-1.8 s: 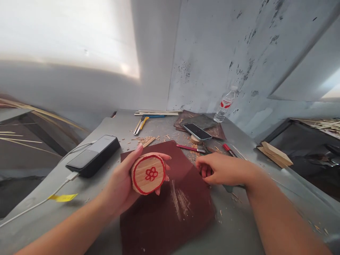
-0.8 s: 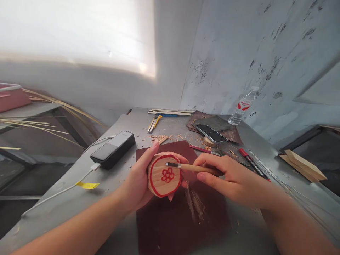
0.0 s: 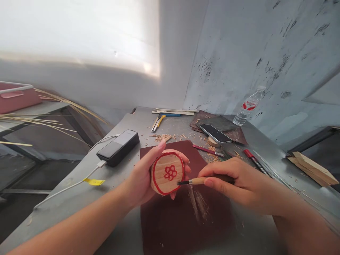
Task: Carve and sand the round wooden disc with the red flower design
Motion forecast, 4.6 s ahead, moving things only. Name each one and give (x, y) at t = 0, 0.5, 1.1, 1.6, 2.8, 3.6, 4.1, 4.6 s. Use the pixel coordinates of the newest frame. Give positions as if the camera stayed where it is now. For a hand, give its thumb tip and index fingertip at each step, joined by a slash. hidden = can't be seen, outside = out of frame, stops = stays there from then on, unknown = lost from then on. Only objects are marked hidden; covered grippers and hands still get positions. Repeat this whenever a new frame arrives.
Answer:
wooden disc with red flower: (168, 173) (165, 173) (165, 171) (165, 168) (158, 169) (161, 169) (161, 173) (161, 173)
wooden-handled carving chisel: (206, 181) (199, 182) (202, 178) hidden hidden (197, 182) (194, 187) (188, 189)
left hand: (167, 141)/(190, 160) (166, 148)/(182, 163) (167, 142)/(189, 160) (166, 135)/(192, 156) (161, 142)/(183, 156) (164, 142)/(185, 158) (163, 144)/(186, 162) (164, 144)/(184, 162)
right hand: (203, 183)/(199, 190) (197, 185)/(193, 194) (199, 180)/(197, 188) unknown

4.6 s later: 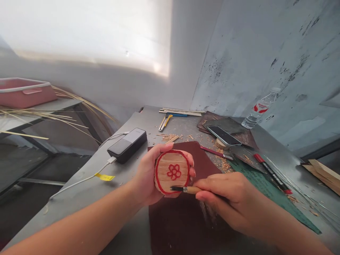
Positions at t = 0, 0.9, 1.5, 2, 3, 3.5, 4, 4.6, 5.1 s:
wooden disc with red flower: (172, 173) (174, 175) (173, 156) (176, 154) (170, 156) (170, 159) (168, 160) (170, 164) (172, 165)
wooden-handled carving chisel: (199, 191) (201, 194) (199, 175) (211, 164) (203, 170) (201, 171) (199, 171) (198, 171) (201, 170)
left hand: (176, 144)/(196, 164) (177, 145)/(201, 161) (169, 135)/(187, 137) (172, 135)/(190, 142) (163, 138)/(183, 139) (163, 142)/(183, 141) (162, 143)/(182, 143) (167, 146)/(186, 147) (171, 146)/(192, 150)
right hand: (196, 195)/(187, 199) (202, 200)/(194, 201) (201, 169)/(182, 169) (214, 161)/(196, 153) (203, 168)/(189, 166) unknown

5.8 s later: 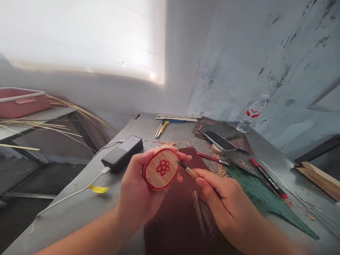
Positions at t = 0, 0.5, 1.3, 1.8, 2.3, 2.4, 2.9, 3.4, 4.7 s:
wooden disc with red flower: (161, 169) (161, 173) (170, 178) (163, 170) (162, 173) (162, 173) (164, 175) (164, 176) (174, 180)
wooden-handled carving chisel: (199, 179) (193, 182) (197, 178) (196, 180) (194, 183) (194, 183) (194, 184) (192, 184) (217, 169)
left hand: (156, 151)/(177, 151) (156, 154)/(176, 155) (166, 154)/(189, 161) (157, 150)/(179, 153) (159, 154)/(182, 157) (159, 155)/(183, 157) (160, 155)/(182, 161) (164, 157)/(184, 162) (177, 159)/(190, 164)
right hand: (195, 182)/(184, 187) (190, 181)/(186, 197) (197, 179)/(191, 197) unknown

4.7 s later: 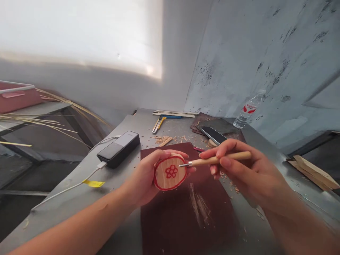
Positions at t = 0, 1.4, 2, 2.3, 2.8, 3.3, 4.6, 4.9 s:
wooden disc with red flower: (171, 173) (200, 193) (202, 198) (202, 198) (202, 197) (204, 198) (198, 192) (197, 190)
wooden-handled carving chisel: (214, 161) (239, 176) hidden hidden hidden hidden (241, 230) (242, 229)
left hand: (174, 152)/(187, 157) (212, 175)/(215, 188) (220, 177)/(216, 193) (219, 177)/(219, 193) (220, 178)/(218, 194) (220, 178)/(213, 195) (212, 170)/(216, 182) (208, 166)/(212, 175)
right hand: (219, 157)/(217, 159) (255, 134)/(250, 174) (262, 163)/(262, 202) (258, 158)/(269, 198) (266, 160)/(268, 202) (247, 169)/(257, 205) (245, 231)/(228, 214) (243, 229)/(223, 211)

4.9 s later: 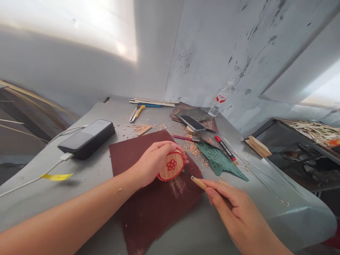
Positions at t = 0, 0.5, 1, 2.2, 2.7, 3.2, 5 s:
wooden disc with red flower: (172, 166) (169, 165) (168, 165) (173, 184) stops
wooden-handled carving chisel: (205, 188) (196, 183) (191, 183) (207, 192) (207, 185) (198, 184) (199, 182)
maroon sandpaper sheet: (156, 186) (153, 187) (153, 188) (153, 190) (149, 194) stops
left hand: (181, 145)/(185, 152) (176, 145)/(181, 152) (175, 146)/(179, 152) (175, 213)/(184, 162) (176, 214)/(184, 172) (175, 209)/(182, 174) (175, 212)/(182, 174)
right hand: (206, 187)/(192, 178) (199, 187)/(188, 174) (196, 187)/(186, 174) (207, 192)/(191, 184) (206, 185)/(192, 183) (199, 180)/(192, 192) (204, 185)/(190, 181)

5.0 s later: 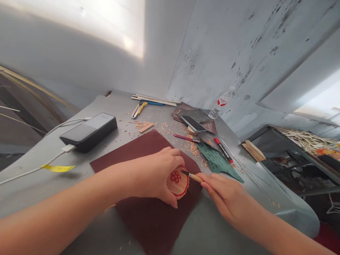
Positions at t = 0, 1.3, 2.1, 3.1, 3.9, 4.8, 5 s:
wooden-handled carving chisel: (201, 181) (202, 176) (195, 175) (214, 175) (209, 172) (203, 169) (204, 170)
maroon sandpaper sheet: (152, 190) (152, 190) (152, 190) (165, 178) (163, 172) stops
left hand: (177, 208)/(184, 173) (178, 208)/(184, 174) (178, 207)/(183, 171) (174, 199)/(191, 164) (175, 198)/(188, 175) unknown
right hand: (206, 184)/(192, 180) (202, 175)/(199, 188) (198, 177)/(187, 174) (214, 178)/(201, 175) (206, 174)/(204, 180) (204, 171)/(197, 175) (206, 175)/(196, 175)

